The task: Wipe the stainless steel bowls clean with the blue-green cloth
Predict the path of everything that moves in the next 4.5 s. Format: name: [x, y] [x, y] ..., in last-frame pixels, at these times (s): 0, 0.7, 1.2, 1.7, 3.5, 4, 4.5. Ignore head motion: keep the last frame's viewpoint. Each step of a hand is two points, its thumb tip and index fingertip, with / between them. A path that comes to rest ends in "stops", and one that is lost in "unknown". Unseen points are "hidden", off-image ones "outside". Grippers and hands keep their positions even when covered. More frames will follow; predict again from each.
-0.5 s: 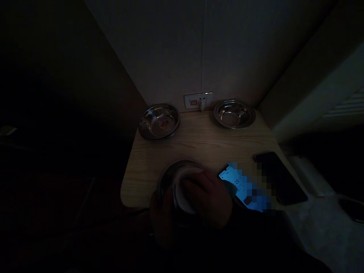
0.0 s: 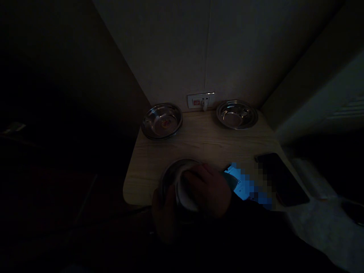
deep stainless steel bowl: [183, 190] [183, 190] [185, 188] [184, 188] [175, 187] [176, 184] [177, 181]
blue-green cloth: [221, 184] [205, 192] [201, 195] [208, 190] [201, 187] [201, 176] [211, 148]
left hand: [173, 197]/[171, 194] [173, 191]/[172, 194] [178, 192]/[171, 195] [180, 194]/[171, 197] [163, 192]/[164, 191] unknown
right hand: [184, 188]/[180, 186] [188, 186]/[182, 182] [191, 187]/[184, 182] [191, 187]/[184, 183] [182, 179]/[174, 176] [172, 176]/[164, 173] [212, 137]/[208, 119]

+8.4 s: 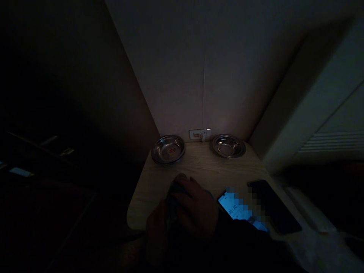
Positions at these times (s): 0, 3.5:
right hand: [179, 205]/[171, 193] [162, 233]/[153, 233]

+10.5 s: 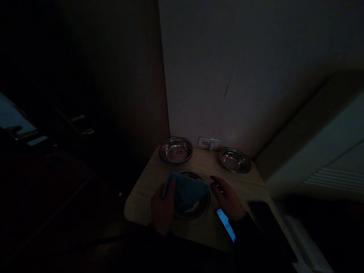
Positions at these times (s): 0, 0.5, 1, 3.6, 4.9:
deep stainless steel bowl: [191, 198] [191, 198] [191, 198] [185, 206] hidden
blue-green cloth: [187, 190] [194, 197] [204, 197] hidden [179, 213]
left hand: [174, 179]/[175, 183] [182, 191]/[177, 184] [169, 196]/[165, 189] [154, 193]/[172, 190] unknown
right hand: [210, 183]/[207, 179] [200, 194]/[197, 188] [210, 191]/[206, 183] unknown

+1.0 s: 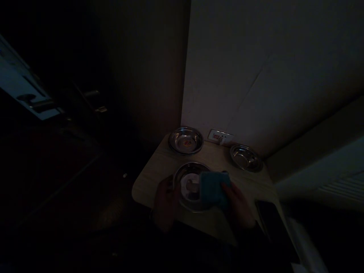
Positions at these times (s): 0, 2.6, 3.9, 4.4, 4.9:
deep stainless steel bowl: [192, 187] [193, 195] hidden [190, 184] [193, 186]
blue-green cloth: [214, 190] hidden [186, 201] [188, 201] [192, 195]
left hand: [179, 183]/[174, 177] [162, 179]/[179, 178] unknown

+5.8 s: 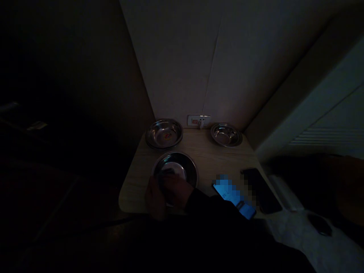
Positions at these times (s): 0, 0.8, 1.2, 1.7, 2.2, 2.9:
deep stainless steel bowl: [176, 177] [179, 174] [181, 176] [181, 172] [179, 169] [184, 171]
blue-green cloth: [165, 180] [170, 185] [179, 194] [178, 192] [178, 194] [187, 180]
left hand: [153, 177]/[158, 176] [155, 177]/[160, 172] [159, 169]/[166, 169] [165, 157]/[173, 163] [167, 174]/[160, 165] [170, 170]/[167, 162]
right hand: [166, 189]/[159, 185] [171, 191]/[162, 187] [185, 201]/[177, 199] [182, 201]/[178, 201] [176, 200]/[170, 193] [189, 193]/[182, 192]

